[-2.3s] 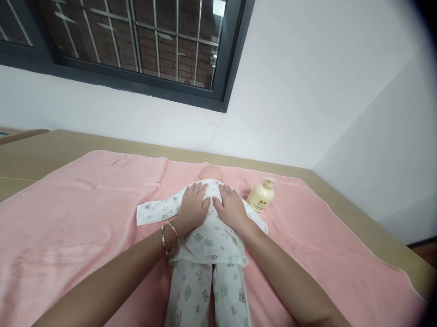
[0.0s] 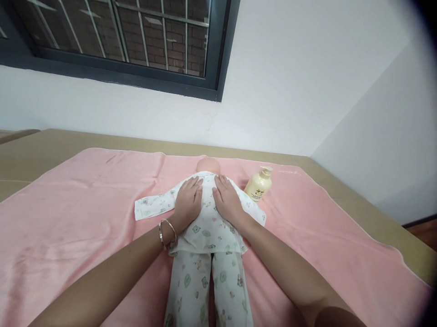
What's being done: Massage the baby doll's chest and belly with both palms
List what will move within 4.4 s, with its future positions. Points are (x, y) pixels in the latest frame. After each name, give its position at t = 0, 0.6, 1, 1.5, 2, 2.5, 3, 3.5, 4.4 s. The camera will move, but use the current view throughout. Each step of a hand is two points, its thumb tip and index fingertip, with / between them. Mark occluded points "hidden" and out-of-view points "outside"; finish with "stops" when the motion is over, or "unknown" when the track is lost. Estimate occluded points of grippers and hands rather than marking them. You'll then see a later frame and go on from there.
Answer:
left hand: (200, 188)/(205, 180) (202, 190)/(208, 185) (202, 190)/(205, 182) (201, 193)/(205, 186) (204, 192)/(208, 181) (201, 192)/(205, 183) (200, 190)/(203, 178) (200, 191)/(204, 181) (242, 160)/(252, 162)
right hand: (215, 188)/(215, 176) (213, 190)/(208, 180) (212, 190)/(212, 180) (208, 197)/(211, 183) (215, 185)/(213, 179) (218, 187)/(217, 180) (210, 190)/(208, 179) (209, 190)/(211, 175) (267, 173)/(260, 162)

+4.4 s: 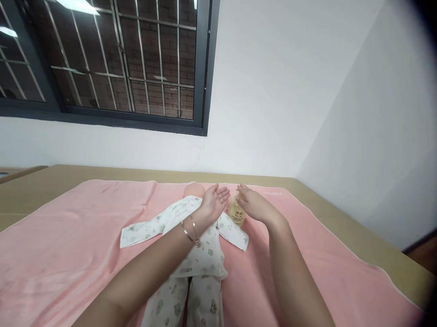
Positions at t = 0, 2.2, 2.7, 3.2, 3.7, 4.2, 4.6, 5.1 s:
right hand: (240, 196)/(236, 187) (166, 275)/(176, 212) (137, 326)/(134, 257) (185, 224)/(178, 214) (182, 226)/(176, 214) (179, 229)/(179, 212) (191, 216)/(196, 209) (195, 214)/(194, 206)

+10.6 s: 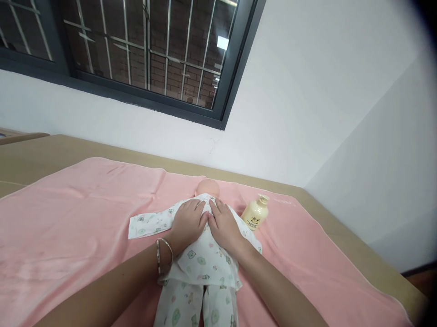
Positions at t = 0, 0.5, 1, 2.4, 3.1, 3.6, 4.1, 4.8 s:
right hand: (210, 214)/(209, 200) (211, 211)/(212, 199) (211, 212)/(211, 199) (208, 214)/(211, 201) (211, 213)/(213, 201) (211, 212)/(215, 200) (211, 217)/(213, 204) (215, 211)/(215, 193)

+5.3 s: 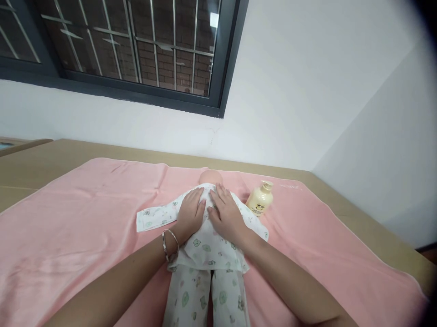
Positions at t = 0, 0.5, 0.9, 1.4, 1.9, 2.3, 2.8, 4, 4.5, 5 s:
left hand: (204, 200)/(206, 189) (203, 200)/(203, 187) (213, 206)/(213, 193) (243, 172)/(251, 178) (236, 173)/(247, 178) (226, 188)/(239, 193) (205, 186)/(221, 186) (211, 203)/(240, 197) (212, 211)/(231, 204) (212, 197)/(235, 194)
right hand: (211, 207)/(209, 190) (207, 211)/(205, 196) (271, 215)/(258, 188) (270, 206)/(268, 178) (262, 191)/(264, 177) (259, 190)/(264, 190) (265, 193)/(264, 184) (207, 288)/(209, 231) outside/(189, 287) (225, 229)/(222, 199)

